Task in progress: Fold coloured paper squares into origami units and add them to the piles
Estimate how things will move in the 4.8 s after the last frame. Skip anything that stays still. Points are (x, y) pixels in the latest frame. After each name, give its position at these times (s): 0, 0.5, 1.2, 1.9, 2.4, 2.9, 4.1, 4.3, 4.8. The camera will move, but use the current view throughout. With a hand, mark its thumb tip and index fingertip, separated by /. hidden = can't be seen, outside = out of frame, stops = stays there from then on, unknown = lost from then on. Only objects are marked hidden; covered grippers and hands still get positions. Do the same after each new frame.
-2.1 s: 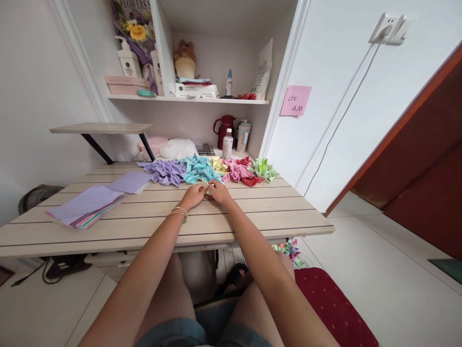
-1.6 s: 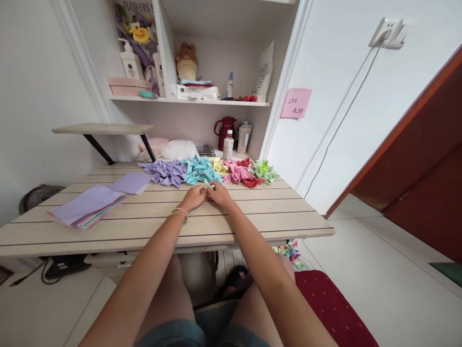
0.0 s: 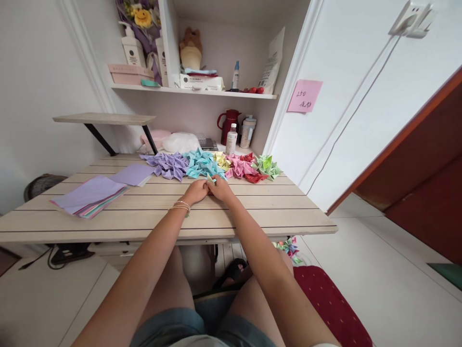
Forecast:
left hand: (212, 186)/(209, 189) (212, 187)/(209, 189) (211, 187)/(209, 189) (212, 187)/(209, 188) (212, 187)/(210, 188) (211, 187)/(210, 186) (208, 190)/(209, 192) (209, 191)/(210, 192) (212, 196)/(214, 191)

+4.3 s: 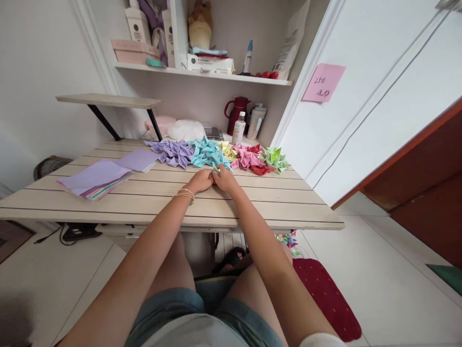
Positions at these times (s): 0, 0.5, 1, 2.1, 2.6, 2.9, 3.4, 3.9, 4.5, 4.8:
light green origami paper: (216, 170) (216, 172) (219, 172) (209, 165) (209, 165) (210, 167) (213, 167) (208, 167) (209, 165) (209, 163)
left hand: (213, 180)/(215, 181) (216, 185)/(218, 180) (218, 173)/(216, 174) (206, 157)/(210, 164) (207, 163)/(207, 163) (210, 165)/(206, 163) (214, 169)/(212, 164) (211, 167)/(208, 162) stops
right hand: (215, 174)/(215, 170) (215, 178)/(213, 171) (218, 166)/(217, 170) (216, 170)/(213, 167) (214, 169)/(215, 168) (218, 163)/(218, 166) (220, 163)/(222, 164) (216, 167)/(216, 167) stops

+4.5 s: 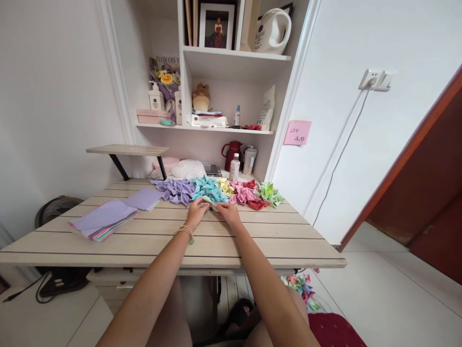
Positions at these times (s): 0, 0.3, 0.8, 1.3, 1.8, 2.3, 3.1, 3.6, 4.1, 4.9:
right hand: (215, 205)/(214, 206) (214, 205)/(214, 204) (219, 202)/(221, 199) (221, 201)/(220, 199) (216, 205)/(215, 208) (217, 204)/(216, 205) (215, 206)/(213, 202) (217, 209)/(212, 204) stops

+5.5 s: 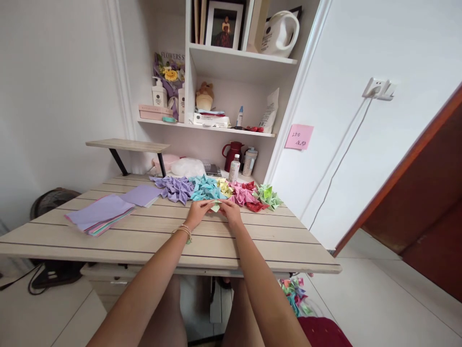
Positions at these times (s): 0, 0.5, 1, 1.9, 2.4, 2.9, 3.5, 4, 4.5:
left hand: (215, 205)/(216, 204) (210, 204)/(211, 203) (212, 207)/(211, 207) (213, 208)/(213, 205) (213, 207)/(211, 203) (212, 207)/(211, 208) (205, 199)/(204, 201) (202, 198)/(203, 201) (198, 197)/(203, 200)
right hand: (219, 203)/(216, 202) (217, 203)/(217, 203) (214, 209)/(213, 209) (218, 207)/(214, 205) (216, 208)/(213, 206) (214, 207)/(213, 209) (206, 211)/(207, 206) (211, 207)/(212, 206) (215, 204)/(213, 204)

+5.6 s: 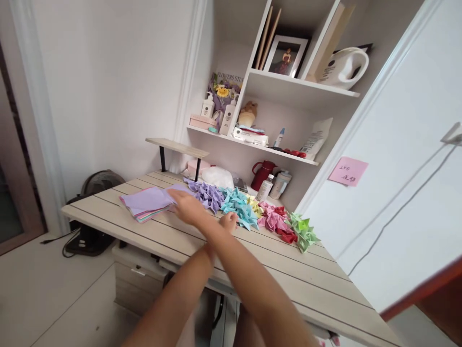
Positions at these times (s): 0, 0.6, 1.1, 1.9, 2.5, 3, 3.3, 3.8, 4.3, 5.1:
lavender paper square: (148, 200) (153, 200) (222, 198) (249, 220) (247, 223) (247, 218) (252, 221) (253, 216) (243, 221) (249, 226)
left hand: (238, 216)/(237, 213) (242, 221)/(242, 224) unknown
right hand: (172, 207)/(167, 193) (154, 212)/(153, 214) (241, 200)/(238, 198) (267, 225)/(259, 218) (250, 233)/(246, 228) (254, 229)/(250, 224) (249, 232)/(247, 231) (257, 221)/(260, 212) (256, 225)/(251, 225) (254, 224)/(250, 219)

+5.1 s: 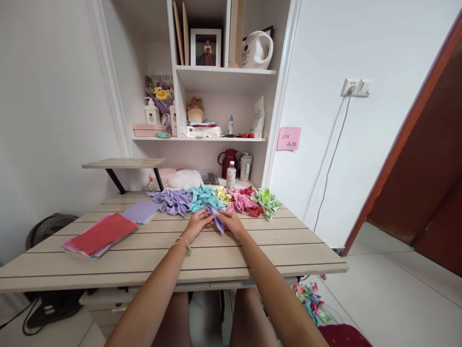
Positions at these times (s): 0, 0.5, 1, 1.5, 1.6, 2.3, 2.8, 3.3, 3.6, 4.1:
left hand: (214, 218)/(213, 211) (215, 218)/(213, 213) (212, 219)/(213, 219) (213, 218)/(215, 216) (213, 218)/(216, 214) (212, 216)/(212, 212) (212, 214)/(211, 215) (211, 215)/(209, 214) (210, 213)/(208, 213) (207, 210)/(206, 210)
right hand: (217, 216)/(215, 212) (218, 213)/(216, 212) (216, 219)/(213, 208) (219, 218)/(215, 211) (219, 219)/(214, 212) (222, 213)/(221, 214) (224, 211)/(226, 210) (218, 221)/(219, 212) (220, 217)/(219, 211) (222, 214)/(222, 210)

